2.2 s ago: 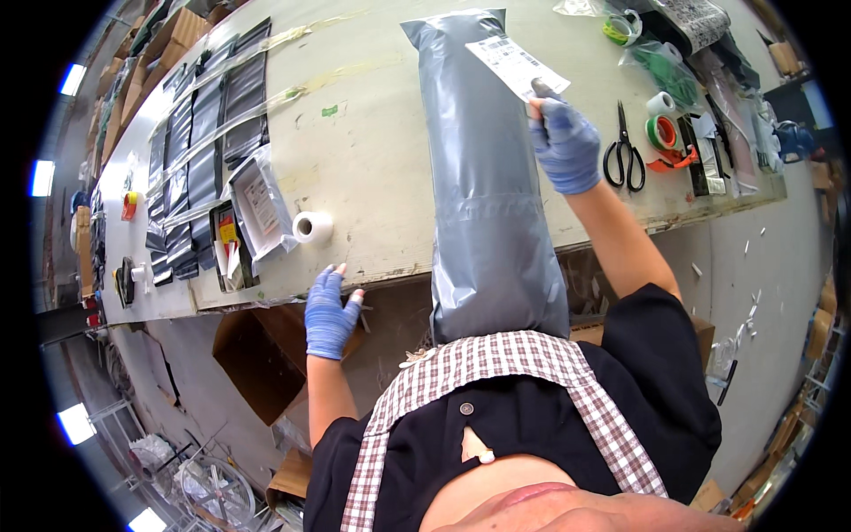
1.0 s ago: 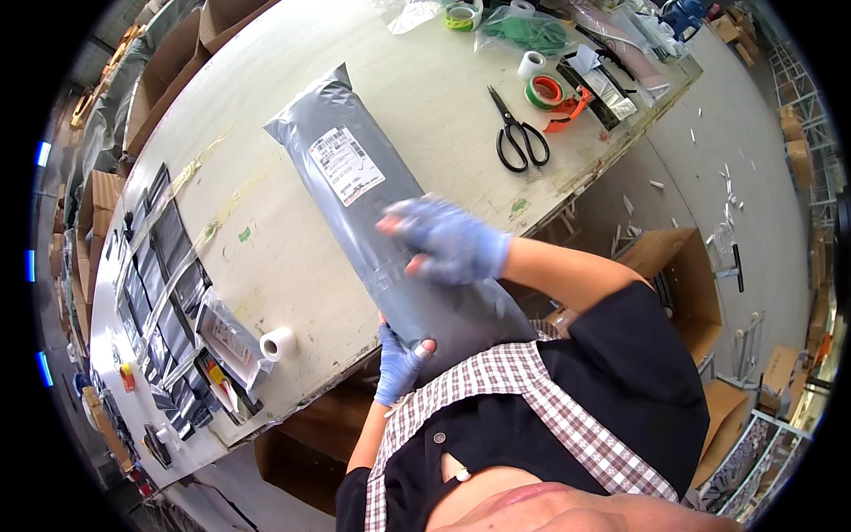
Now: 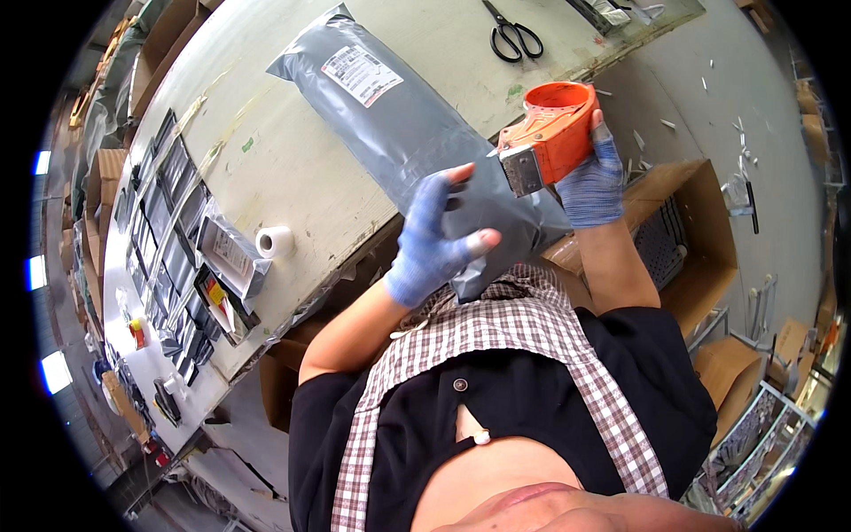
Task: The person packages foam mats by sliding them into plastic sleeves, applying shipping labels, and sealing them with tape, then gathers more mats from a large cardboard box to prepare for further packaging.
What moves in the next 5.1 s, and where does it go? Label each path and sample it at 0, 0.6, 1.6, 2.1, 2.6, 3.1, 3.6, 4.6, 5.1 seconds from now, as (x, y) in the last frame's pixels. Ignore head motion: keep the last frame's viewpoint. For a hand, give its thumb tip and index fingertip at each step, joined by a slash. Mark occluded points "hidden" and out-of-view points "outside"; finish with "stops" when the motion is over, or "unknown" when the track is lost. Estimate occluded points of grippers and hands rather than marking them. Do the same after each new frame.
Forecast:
long gray plastic mailer package: (419, 146) (419, 146) (438, 137) (439, 117) (455, 114) (433, 115) (352, 110) hidden hidden
white shipping label: (362, 74) (362, 74) (401, 54) (397, 52) (409, 48) (399, 58) (336, 86) hidden hidden
orange tape dispenser: (548, 133) (553, 130) (595, 130) (647, 134) (560, 43) (574, 39) stops
left hand: (498, 239)/(470, 171) (450, 223)/(449, 226) (453, 165)/(476, 132) (470, 163)/(499, 117) (499, 203)/(506, 139) (450, 112)/(394, 91) (375, 176)/(433, 151) (211, 321)/(210, 313) (241, 302)/(234, 297)
right hand: (601, 113)/(567, 93) (599, 88)/(576, 87) (479, 183)/(467, 180) (612, 126)/(651, 65) (549, 62)/(550, 48) (580, 160)/(569, 169) (504, 141)/(496, 120) (312, 179)/(300, 168) (439, 160)/(428, 130)

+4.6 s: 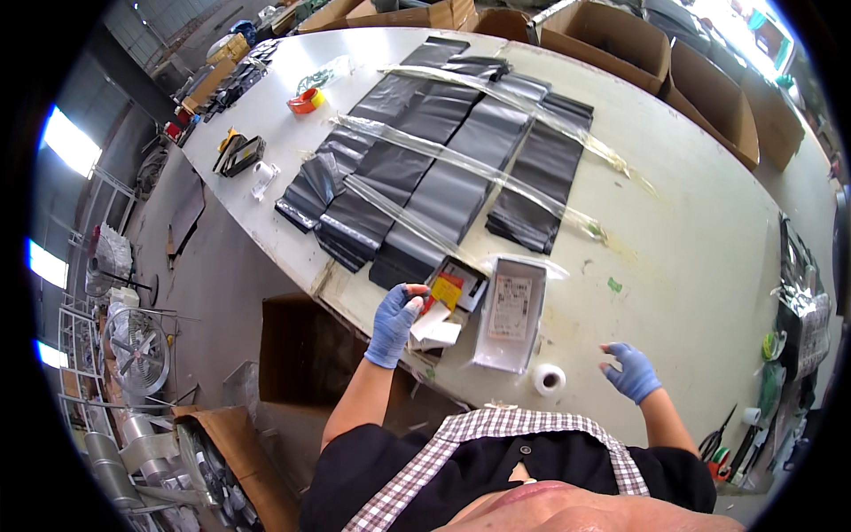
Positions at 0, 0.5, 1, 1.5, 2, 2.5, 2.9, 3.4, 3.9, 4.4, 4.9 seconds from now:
small white stretch film roll: (548, 380) (548, 380) (548, 380) (548, 380) (535, 394) (509, 378) hidden hidden hidden hidden hidden
gray-purple perforated bath mat: outside outside outside outside outside outside outside outside outside (637, 517) (641, 503)
folded beige floor mat: hidden hidden hidden hidden hidden hidden outside outside outside (596, 488) (593, 478)
left hand: (418, 299)/(424, 289) (468, 344)/(468, 331) (498, 380)/(510, 369) outside/(416, 529) outside outside outside outside (560, 475)/(560, 466) (537, 443)/(545, 425) (539, 440)/(544, 427)
right hand: (601, 368)/(604, 347) (622, 432)/(644, 417) (624, 435)/(645, 420) (622, 431)/(642, 417) (528, 406)/(544, 378) (531, 442)/(551, 428) (521, 500)/(532, 497) (511, 506)/(516, 506) (507, 523)/(510, 525) (539, 510)/(543, 519) (551, 509)/(544, 511)

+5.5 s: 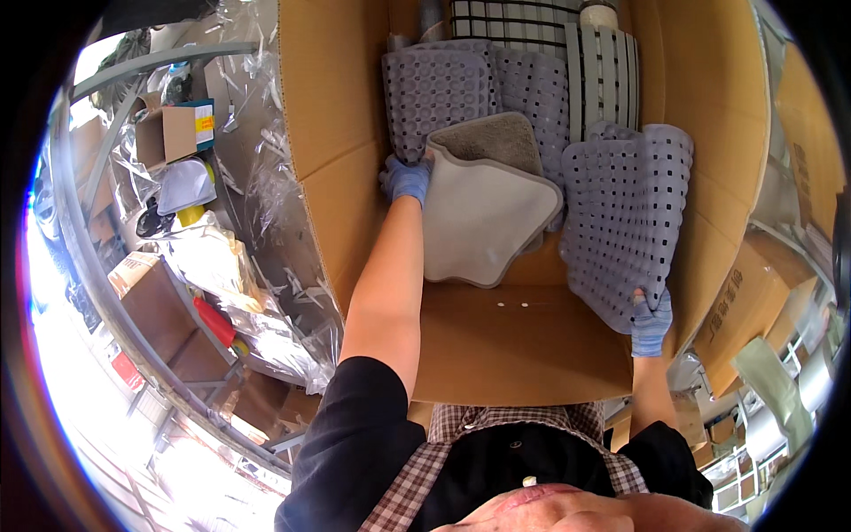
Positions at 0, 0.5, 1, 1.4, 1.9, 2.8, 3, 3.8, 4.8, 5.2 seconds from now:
gray-purple perforated bath mat: (436, 93) (437, 94) (435, 108) (454, 160) (445, 214) (310, 496) outside outside (207, 473) (234, 474)
gray-purple perforated bath mat: (625, 219) (624, 208) (619, 209) (654, 198) (620, 189) (603, 373) (603, 373) (603, 373) hidden hidden
thick rolled gray mat: hidden (393, 47) (394, 44) (418, 74) (422, 120) (226, 239) (147, 379) hidden (171, 454) (187, 455)
left hand: (430, 152)/(386, 160) (418, 156)/(385, 151) (432, 170)/(395, 152) (467, 217)/(416, 189) (469, 263)/(422, 233) (380, 483)/(353, 397) (364, 520)/(332, 450) outside (268, 477)/(249, 481) (308, 470)/(302, 459)
right hand: (638, 290)/(650, 276) (613, 296)/(624, 287) (605, 290)/(615, 281) (634, 252)/(648, 235) (615, 265)/(623, 251) (569, 343)/(577, 319) (559, 358)/(564, 335) (426, 390)/(390, 366) (207, 472)/(189, 435) (272, 478)/(225, 475)

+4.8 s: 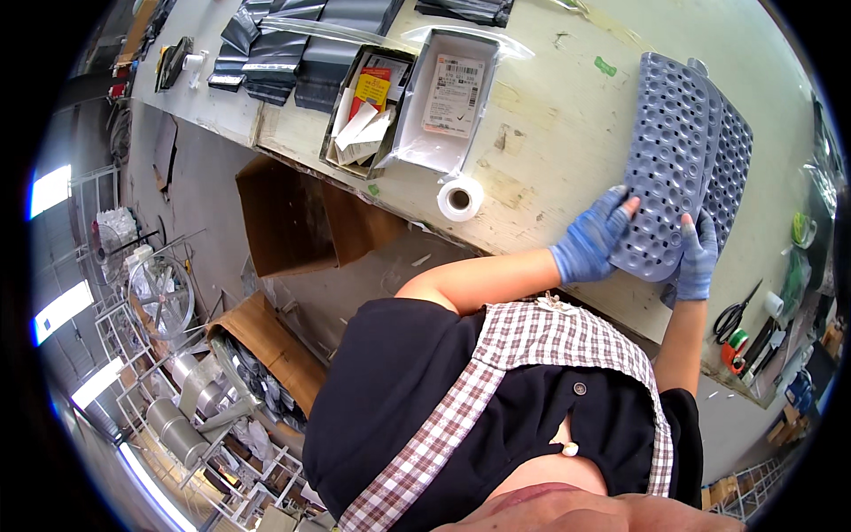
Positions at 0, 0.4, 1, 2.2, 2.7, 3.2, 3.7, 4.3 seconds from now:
gray-purple perforated bath mat: (681, 166) (637, 164) (641, 168) (665, 196) stops
thick rolled gray mat: (697, 68) (685, 112) (661, 176) (665, 162) (651, 234) (645, 249) (623, 198) (626, 197)
thin rolled gray mat: hidden hidden hidden (722, 227) (724, 247) (724, 247) (724, 247) (728, 282)
left hand: (627, 247)/(634, 195) (550, 209)/(549, 193) (541, 203)/(538, 183) (643, 239)/(636, 182) (605, 300)/(623, 256) (593, 305)/(611, 273) (574, 274)/(573, 225) (673, 311)/(727, 286)
right hand: (686, 215)/(688, 201) (622, 245)/(664, 199) (700, 256)/(709, 245) (692, 253)/(723, 238) (656, 230)/(634, 198) (656, 245)/(633, 203) (656, 228)/(674, 200) (741, 318)/(743, 253)

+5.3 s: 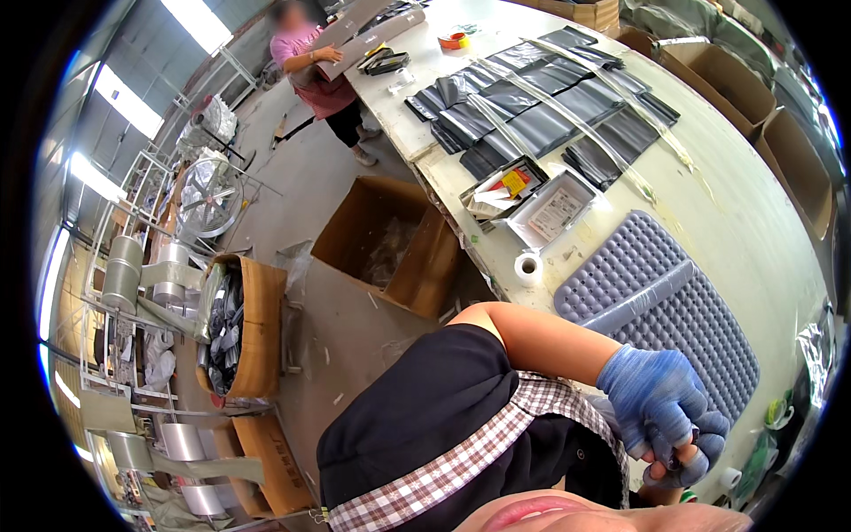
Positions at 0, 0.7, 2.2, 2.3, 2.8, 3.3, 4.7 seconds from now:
thin rolled gray mat: (675, 455) (638, 471) (616, 388) (608, 379) (594, 338) (610, 365) (662, 412)
left hand: (646, 463)/(687, 452) (605, 484)/(658, 457) (554, 469)/(585, 463) (559, 460)/(587, 453) (573, 420)/(593, 409) (568, 419)/(584, 408) (639, 423)/(639, 429)
right hand: (660, 461)/(681, 449) (630, 487)/(649, 474) (601, 483)/(598, 483) (600, 484)/(595, 476) (580, 473)/(604, 445) (587, 458)/(605, 426) (697, 387)/(698, 380)

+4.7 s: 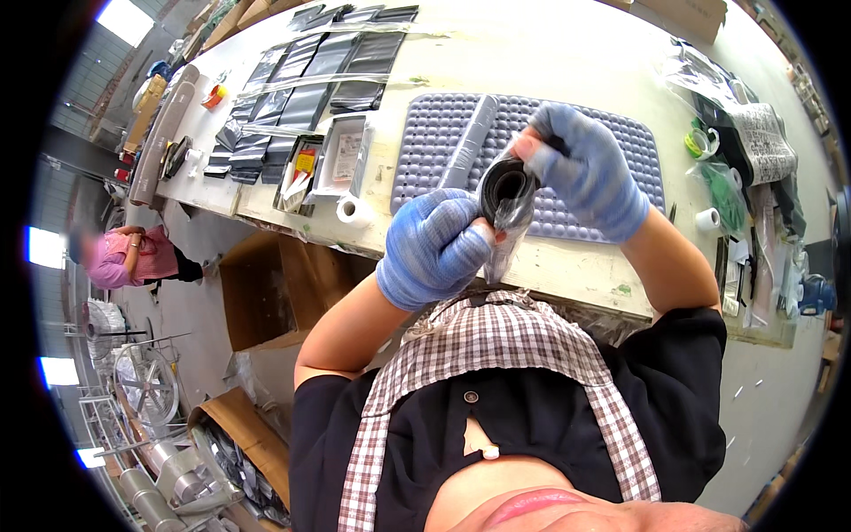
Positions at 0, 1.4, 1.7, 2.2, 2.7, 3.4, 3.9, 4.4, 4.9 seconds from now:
thick rolled gray mat: (469, 142) (469, 142) (469, 142) (469, 142) (469, 142) (474, 173) (445, 165) (426, 200) (437, 217)
thin rolled gray mat: (507, 206) (586, 95) (339, 152) (327, 194) (432, 183) (554, 156) (515, 123) stops
clear plastic wrap: (509, 239) (264, 322) (232, 351) hidden hidden hidden hidden hidden hidden
left hand: (492, 235)/(488, 237) (242, 322)/(250, 330) (232, 285)/(229, 289) (311, 188)/(326, 175) (447, 169)/(417, 150) (451, 244)/(433, 204) (402, 228)/(395, 215) (380, 188)/(358, 148) (406, 220)/(407, 188)
right hand: (512, 155)/(514, 152) (521, 81)/(530, 36) (309, 190)/(280, 182) (330, 249)/(308, 236) (441, 230)/(449, 191) (544, 215)/(567, 187) (423, 194)/(403, 172) (382, 225)/(380, 143) (421, 239)/(407, 191)

